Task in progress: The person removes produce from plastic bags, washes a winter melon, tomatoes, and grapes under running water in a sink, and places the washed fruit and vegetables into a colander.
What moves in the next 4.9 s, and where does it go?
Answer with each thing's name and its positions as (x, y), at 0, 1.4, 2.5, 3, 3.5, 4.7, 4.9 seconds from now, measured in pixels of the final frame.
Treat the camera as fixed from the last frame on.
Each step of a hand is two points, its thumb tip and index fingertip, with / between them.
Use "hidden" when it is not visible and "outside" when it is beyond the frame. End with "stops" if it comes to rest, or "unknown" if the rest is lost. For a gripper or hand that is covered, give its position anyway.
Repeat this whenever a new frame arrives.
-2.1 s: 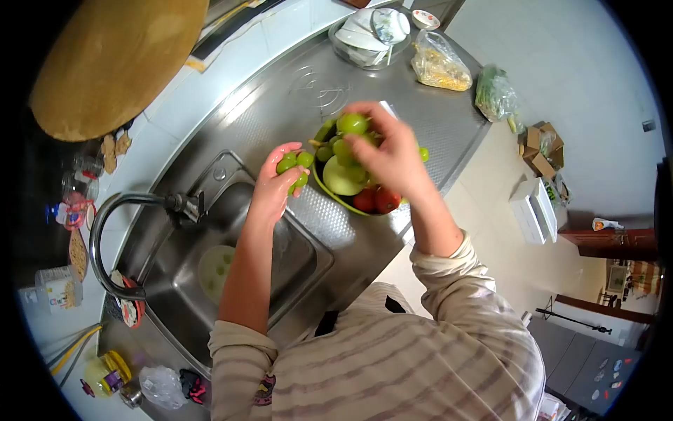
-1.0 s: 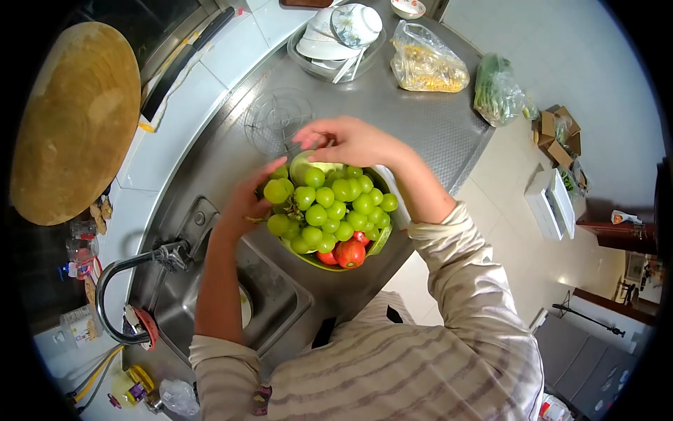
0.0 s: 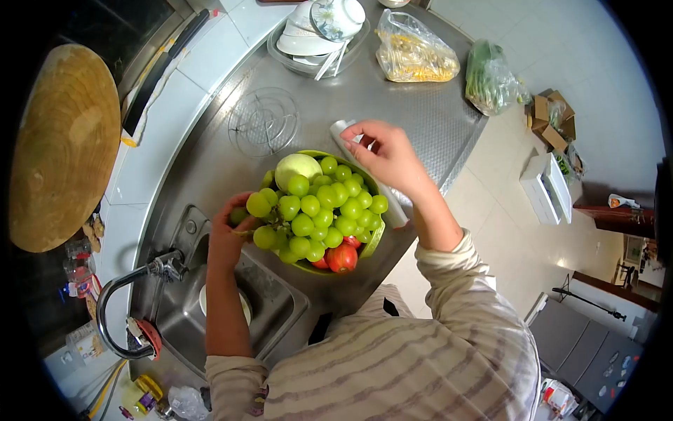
handful of loose green grapes: (239, 216) (301, 285) hidden (314, 276) (303, 267) stops
left hand: (253, 218)/(249, 196) (313, 291)/(306, 276) (342, 275)/(344, 265) (320, 287)/(311, 283) (304, 280)/(293, 273) (238, 307)/(231, 297) (232, 310)/(228, 302)
right hand: (349, 151)/(348, 142) (364, 204)/(362, 201) (351, 262)/(352, 248) (356, 256)/(349, 250) (334, 276)/(326, 269) (219, 326)/(218, 319) (222, 320)/(222, 314)

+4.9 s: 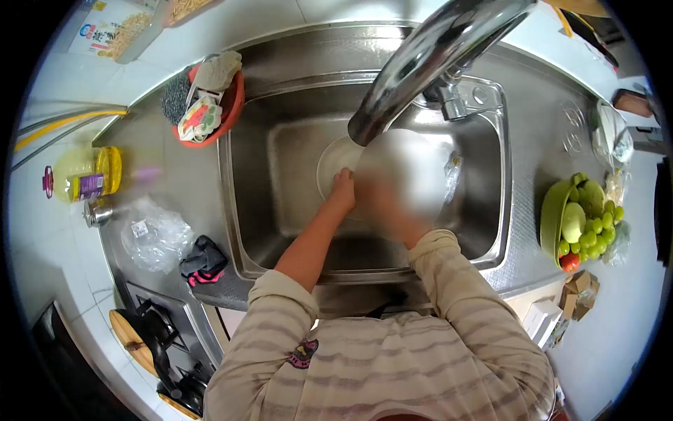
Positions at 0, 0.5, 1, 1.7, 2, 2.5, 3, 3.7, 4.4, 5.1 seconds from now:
green plastic colander: (568, 221) (568, 221) (568, 221) (568, 221) (568, 221) (572, 224) (581, 223) (607, 147) (602, 139) (601, 135)
bunch of green grapes: (596, 223) (596, 223) (596, 223) (596, 223) (596, 223) (584, 223) (594, 221) (616, 137) (608, 128) (607, 124)
handful of loose green grapes: (564, 247) (564, 247) (564, 247) (564, 247) (564, 247) (550, 240) (560, 241) (590, 152) (583, 139) (578, 128)
few loose green grapes: hidden (331, 183) (580, 197) hidden hidden hidden hidden hidden hidden hidden
left hand: (358, 187)/(358, 175) (336, 190)/(337, 176) (580, 210)/(584, 193) (588, 206)/(592, 203) (586, 202)/(588, 197) (567, 200)/(564, 194) (573, 196)/(572, 188) (590, 108)/(591, 107) (587, 102)/(583, 101) (592, 110)/(585, 106)
right hand: (344, 187)/(343, 180) (381, 191)/(374, 179) (573, 272)/(588, 259) (582, 268)/(591, 263) (583, 271)/(592, 267) (596, 252)/(587, 234) (606, 249)/(598, 229) (633, 171)/(623, 154) (624, 160)/(614, 145) (611, 162)/(593, 154)

